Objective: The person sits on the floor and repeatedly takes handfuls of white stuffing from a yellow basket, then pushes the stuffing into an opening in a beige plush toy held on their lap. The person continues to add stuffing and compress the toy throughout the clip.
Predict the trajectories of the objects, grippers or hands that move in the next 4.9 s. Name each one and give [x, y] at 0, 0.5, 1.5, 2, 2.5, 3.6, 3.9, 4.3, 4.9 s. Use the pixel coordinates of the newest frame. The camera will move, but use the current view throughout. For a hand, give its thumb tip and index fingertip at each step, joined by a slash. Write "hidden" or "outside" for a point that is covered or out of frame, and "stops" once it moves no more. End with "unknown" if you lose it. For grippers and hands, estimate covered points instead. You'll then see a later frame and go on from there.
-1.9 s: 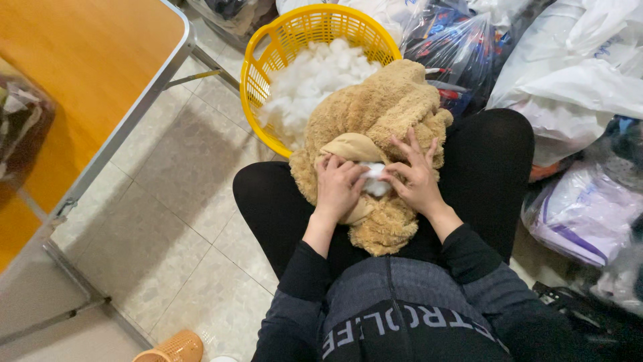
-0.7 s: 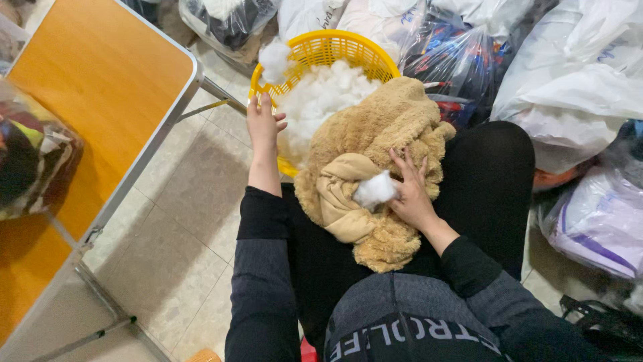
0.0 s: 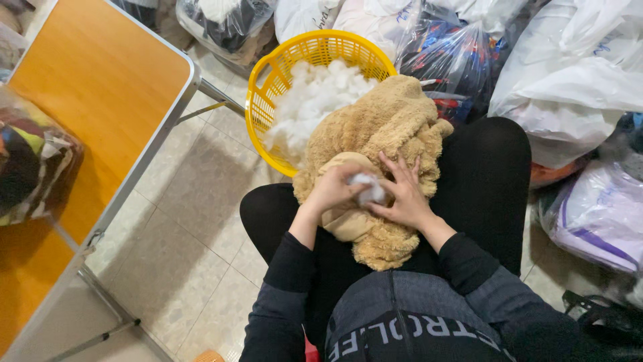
white stuffing clump: [368, 189] [272, 79] hidden hidden hidden hidden hidden hidden hidden
white stuffing clump: hidden hidden hidden [349, 181] [269, 113] hidden hidden hidden hidden
left hand: [368, 185]/[371, 173] [274, 113]/[254, 109] [367, 191]/[365, 190] [349, 187]/[354, 174] [279, 117]/[253, 106] [373, 209]/[375, 199] [382, 195]/[383, 192] [363, 209]/[367, 200] [316, 149]/[317, 143]
right hand: [369, 208]/[370, 185] [372, 202]/[372, 184] [387, 194]/[380, 191] [388, 192]/[381, 184] [386, 191]/[380, 184] [391, 189]/[386, 181] [392, 188]/[388, 179] [389, 189]/[385, 182] [382, 195]/[380, 186]

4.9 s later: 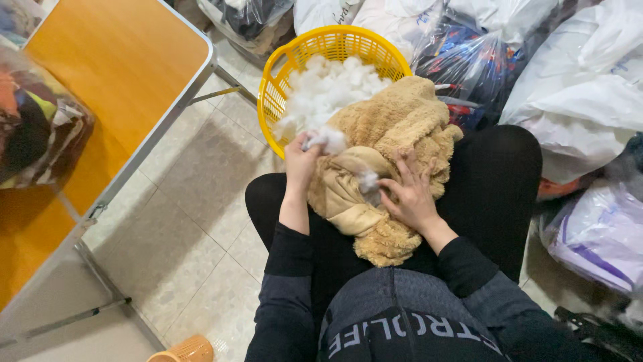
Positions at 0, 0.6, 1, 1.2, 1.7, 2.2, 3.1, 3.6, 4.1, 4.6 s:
beige plush toy: [386, 164] [380, 167] [376, 170] [375, 171] [381, 171] [381, 171] [378, 176] [378, 182] [374, 177] [378, 176]
white stuffing clump: hidden hidden hidden hidden hidden hidden [390, 190] [384, 119] hidden hidden
left hand: [321, 142]/[322, 137] [311, 143]/[299, 125] [309, 151]/[307, 151] [347, 166]/[338, 162] [350, 175]/[342, 154] [350, 175]/[343, 156] [354, 177]/[344, 157] [355, 176]/[345, 155] [355, 175]/[345, 153] [355, 175]/[348, 162]
right hand: [382, 193]/[381, 184] [379, 196]/[380, 186] [375, 202]/[380, 194] [374, 208]/[377, 187] [378, 195]/[373, 181] [377, 188]/[370, 171] [399, 197]/[401, 182] [387, 128]/[391, 101] [377, 119]/[380, 113] [383, 209]/[381, 192]

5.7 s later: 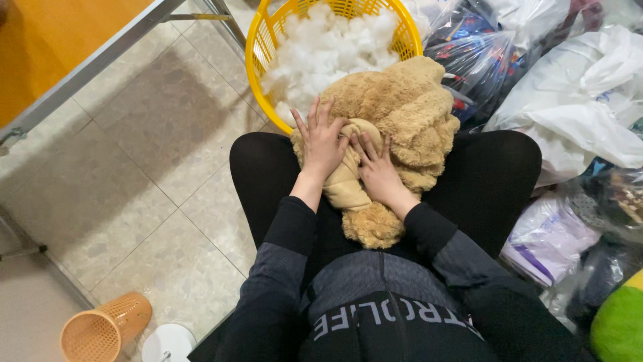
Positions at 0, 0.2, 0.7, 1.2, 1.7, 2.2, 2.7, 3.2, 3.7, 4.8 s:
white stuffing clump: hidden hidden hidden [379, 173] [378, 173] [376, 172] [375, 172] [402, 132] hidden hidden
right hand: [360, 175]/[364, 169] [360, 171]/[361, 162] [360, 170]/[364, 164] [381, 182]/[388, 169] [365, 167]/[363, 149] [368, 171]/[371, 169] [372, 176]/[382, 171] [406, 142]/[410, 125] [379, 93]/[387, 81] [376, 155]/[376, 140]

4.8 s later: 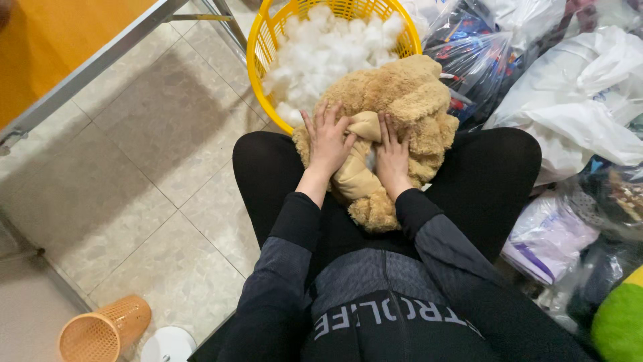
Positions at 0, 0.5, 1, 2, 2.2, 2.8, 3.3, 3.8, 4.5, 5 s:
white stuffing clump: hidden [375, 159] [383, 167] [358, 47] hidden hidden hidden hidden hidden hidden
white stuffing clump: hidden hidden hidden hidden hidden hidden hidden hidden [370, 168] [387, 165]
left hand: [354, 136]/[352, 124] [354, 136]/[351, 124] [352, 134]/[351, 123] [352, 133]/[349, 120] [353, 132]/[349, 119] [353, 135]/[350, 122] [350, 137]/[348, 123] [349, 139]/[346, 125] [348, 137]/[345, 124] [366, 144]/[364, 132]
right hand: [378, 151]/[378, 136] [378, 153]/[381, 147] [376, 177]/[379, 166] [374, 62]/[406, 30] [386, 89]/[392, 77] [385, 169]/[386, 164] [366, 163]/[367, 159] [365, 157]/[359, 136] [375, 158]/[374, 152] [402, 157]/[402, 155]

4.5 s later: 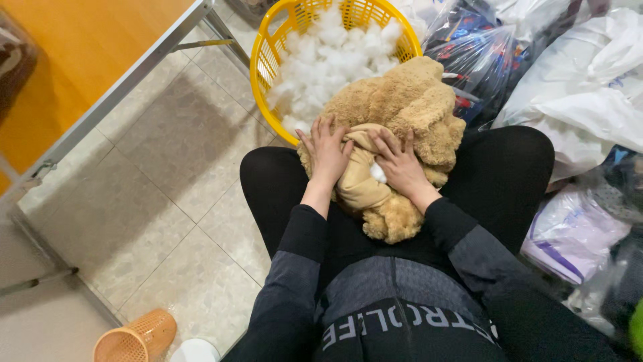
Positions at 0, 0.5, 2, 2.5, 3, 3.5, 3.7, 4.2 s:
white stuffing clump: [378, 173] [394, 170] [324, 99] hidden hidden hidden hidden hidden
white stuffing clump: hidden hidden [388, 169] [389, 169] [392, 168] [358, 147] [340, 131] hidden
left hand: [352, 144]/[349, 132] [370, 150]/[367, 139] [309, 109]/[301, 101] [368, 147]/[366, 136] [381, 177]/[376, 172] [349, 139]/[351, 134] [330, 120]/[326, 117] [322, 112]/[302, 95]
right hand: [382, 163]/[381, 157] [408, 161]/[408, 158] [393, 185]/[396, 170] [399, 181]/[402, 155] [400, 176]/[404, 166] [401, 178]/[409, 175] [396, 180]/[404, 166] [391, 182]/[398, 159]

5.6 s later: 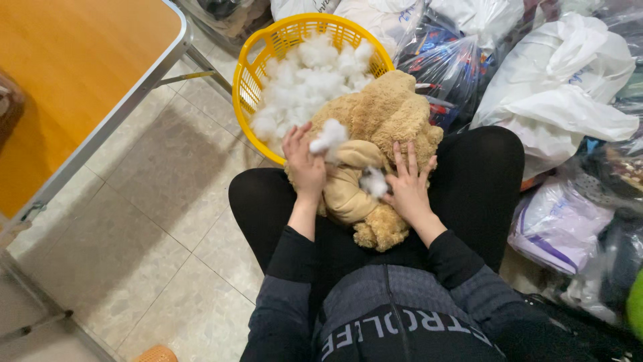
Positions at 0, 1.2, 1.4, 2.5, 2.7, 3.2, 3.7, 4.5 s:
white stuffing clump: hidden [340, 136] [314, 100] hidden hidden hidden hidden hidden
white stuffing clump: hidden hidden hidden hidden hidden [365, 179] [391, 165] [342, 146]
left hand: [319, 151]/[321, 137] [334, 138]/[327, 134] [314, 118]/[293, 111] [344, 166]/[339, 150] [344, 167]/[338, 150] [342, 164]/[335, 147] [336, 165]/[331, 146] [334, 147]/[325, 140]
right hand: [381, 196]/[389, 186] [390, 176]/[390, 172] [380, 188]/[380, 180] [362, 168]/[361, 151] [363, 166]/[362, 149] [368, 173]/[373, 174] [392, 173]/[390, 154] [377, 182]/[382, 168]

